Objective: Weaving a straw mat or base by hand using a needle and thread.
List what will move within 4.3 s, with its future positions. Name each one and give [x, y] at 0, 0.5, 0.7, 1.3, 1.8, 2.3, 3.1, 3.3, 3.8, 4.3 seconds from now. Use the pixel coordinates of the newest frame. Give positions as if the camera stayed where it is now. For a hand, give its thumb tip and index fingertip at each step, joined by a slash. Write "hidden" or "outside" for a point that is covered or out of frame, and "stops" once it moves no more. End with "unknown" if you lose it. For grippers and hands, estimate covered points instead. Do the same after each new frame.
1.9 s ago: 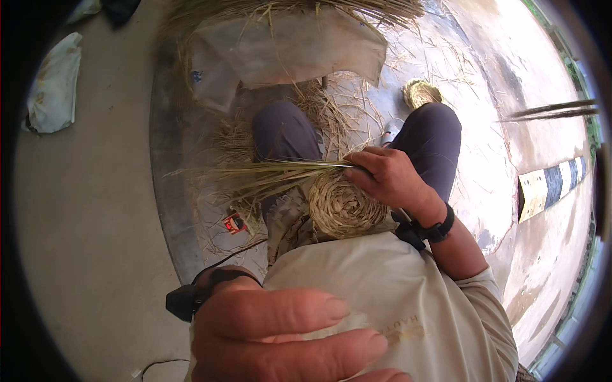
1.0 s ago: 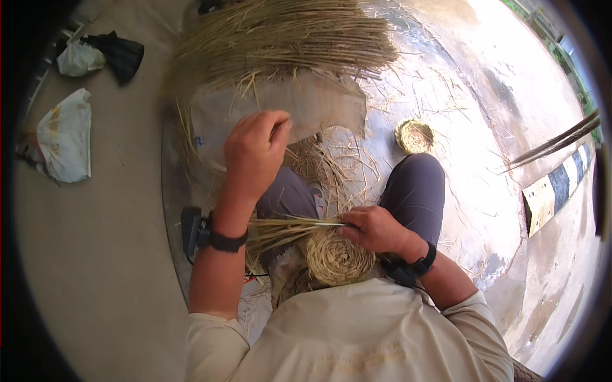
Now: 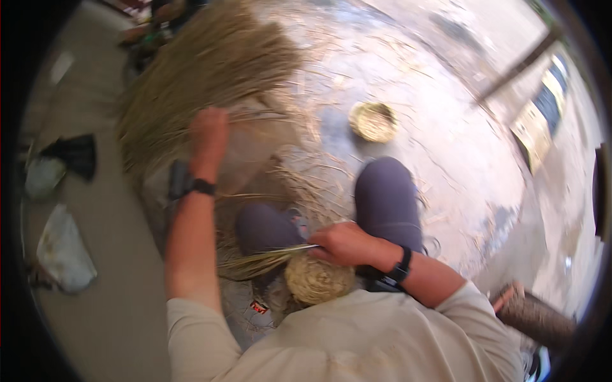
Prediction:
small bunch of straw stalks: hidden hidden hidden [224, 119] [216, 127] [218, 127] [161, 84] [147, 85] [186, 110] [204, 190]
left hand: [220, 122]/[220, 117] [203, 120]/[209, 105] [196, 120]/[203, 99] [210, 123]/[214, 117] [216, 134]/[214, 123] [216, 128]/[218, 120] [175, 81]/[172, 68] [162, 83]/[163, 69] [192, 111]/[201, 81] [242, 177]/[243, 174]

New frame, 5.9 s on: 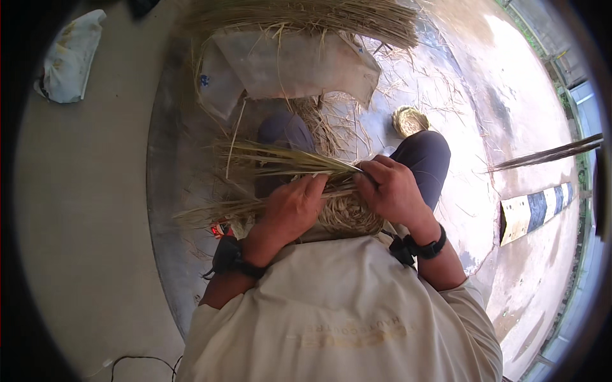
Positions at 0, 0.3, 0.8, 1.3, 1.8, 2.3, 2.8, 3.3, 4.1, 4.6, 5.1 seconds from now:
partly woven coiled straw basket: [350, 204] [348, 203] [353, 209] [350, 207] [352, 207] [353, 206] [354, 209] [354, 211] [358, 211] [364, 209] [361, 203]
metal needle with thread: [350, 166] [351, 159] [337, 165] [326, 162] [332, 153] hidden hidden hidden [337, 196] [325, 221] [310, 250]
small bunch of straw stalks: [263, 203] [271, 194] [272, 207] [258, 189] [245, 179] [246, 181] [253, 181] hidden hidden hidden hidden
left hand: [322, 199]/[324, 173] [320, 197]/[321, 169] [329, 208]/[329, 184] [310, 191]/[307, 167] [304, 178]/[295, 175] [316, 180]/[305, 175] [327, 186]/[316, 177] [310, 212]/[309, 190] [332, 198]/[327, 188] [338, 191]/[341, 179] [338, 190]/[340, 179]
right hand: [359, 178]/[360, 172] [357, 169]/[358, 168] [338, 177]/[341, 169] [342, 168]/[348, 169] [343, 164]/[352, 169] [342, 166]/[347, 181] [345, 173]/[352, 181] [344, 182]/[351, 174] [351, 189]/[351, 179] [400, 108]/[387, 107] [335, 249]/[320, 247]

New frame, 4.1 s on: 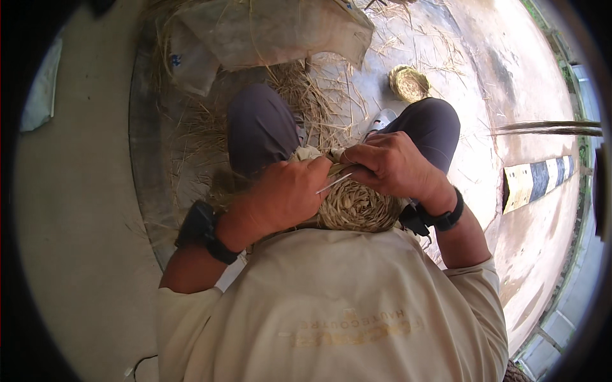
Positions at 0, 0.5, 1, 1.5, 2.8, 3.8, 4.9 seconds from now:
partly woven coiled straw basket: [359, 199] [365, 195] [362, 189] [279, 126] [317, 154] [333, 170] [171, 138]
metal needle with thread: [334, 182] [321, 216] [306, 252] hidden [315, 173] [292, 115] hidden
left hand: [328, 183]/[321, 172] [335, 176]/[338, 160] [334, 176]/[336, 161] [244, 116]/[238, 119] [276, 152]/[270, 134] [302, 162]/[298, 147] [141, 139]/[136, 126]
right hand: [350, 174]/[350, 162] [410, 78]/[392, 76] [335, 250]/[317, 247] [457, 164]/[450, 150] [328, 185]/[324, 176] [346, 176]/[346, 168] [554, 175]/[553, 164]

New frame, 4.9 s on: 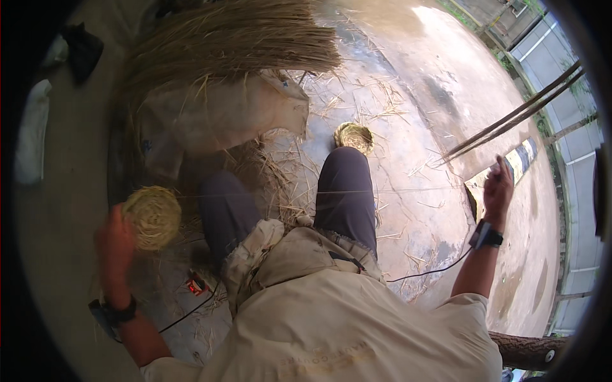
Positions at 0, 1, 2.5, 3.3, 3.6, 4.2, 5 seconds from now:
partly woven coiled straw basket: [151, 218] [289, 252] [282, 245] [193, 208] [255, 219] [275, 218] [285, 247]
metal needle with thread: hidden hidden [266, 311] [265, 252] [265, 232] [267, 232] hidden
left hand: [127, 218]/[121, 206] [269, 235]/[274, 214] [255, 240]/[253, 226] [167, 214]/[164, 213] [225, 218]/[220, 211] [247, 224]/[241, 216] [270, 245]/[263, 237]
right hand: [499, 166]/[495, 156] [336, 160]/[315, 178] [268, 307]/[247, 305] [469, 171]/[465, 164] [286, 246]/[280, 238] [277, 241]/[275, 235] [262, 217]/[274, 219]

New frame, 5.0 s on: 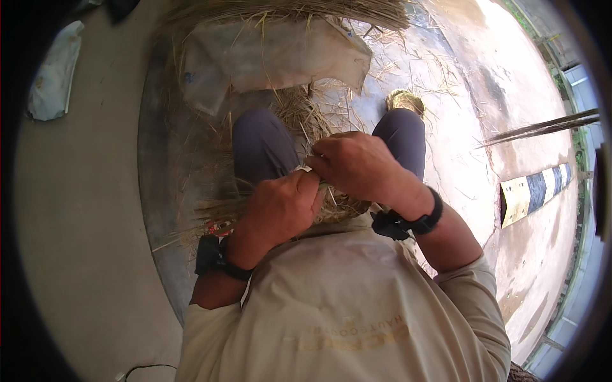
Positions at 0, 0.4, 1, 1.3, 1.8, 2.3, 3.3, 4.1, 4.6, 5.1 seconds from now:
partly woven coiled straw basket: [335, 196] [334, 191] [213, 166] [297, 192] [328, 201] [329, 201] [327, 190] [223, 136] [306, 160] [322, 161]
metal needle with thread: hidden hidden hidden hidden hidden [332, 160] [289, 256] [303, 206] [312, 176] [315, 173]
left hand: [318, 191]/[313, 180] [310, 189]/[310, 170] [187, 160]/[182, 153] [267, 176]/[274, 153] [307, 179]/[319, 159] [303, 184]/[311, 162] [302, 181]/[301, 167] [194, 136]/[190, 138] [272, 153]/[268, 144] [287, 158]/[282, 148]
right hand: [318, 158]/[330, 162] [320, 139]/[308, 131] [543, 150]/[542, 150] [464, 143]/[455, 132] [383, 165]/[375, 182] [348, 163]/[355, 168] [299, 246]/[285, 239] [537, 181]/[536, 173] [329, 192]/[327, 183] [327, 188]/[324, 181]

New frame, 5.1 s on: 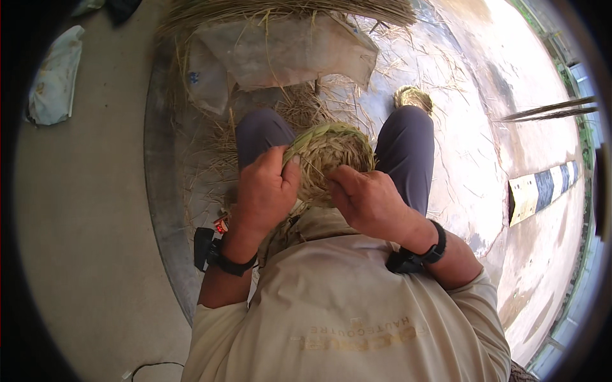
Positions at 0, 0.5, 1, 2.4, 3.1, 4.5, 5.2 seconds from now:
partly woven coiled straw basket: [329, 162] [341, 164] [345, 194] [337, 201] [340, 202] [317, 180] [327, 172]
metal needle with thread: [322, 175] hidden hidden [336, 156] [344, 160] hidden [325, 181]
left hand: [293, 159]/[288, 149] [309, 169]/[302, 156] [329, 189]/[322, 185] [310, 181]/[322, 153] [313, 183]/[321, 162] [283, 169]/[277, 172] [293, 166]/[288, 160]
right hand: [334, 189]/[331, 182] [334, 190]/[339, 191] [327, 145]/[332, 148] [354, 166]/[344, 168] [363, 163]/[377, 173] [436, 160]/[423, 152] [338, 198]/[333, 189]

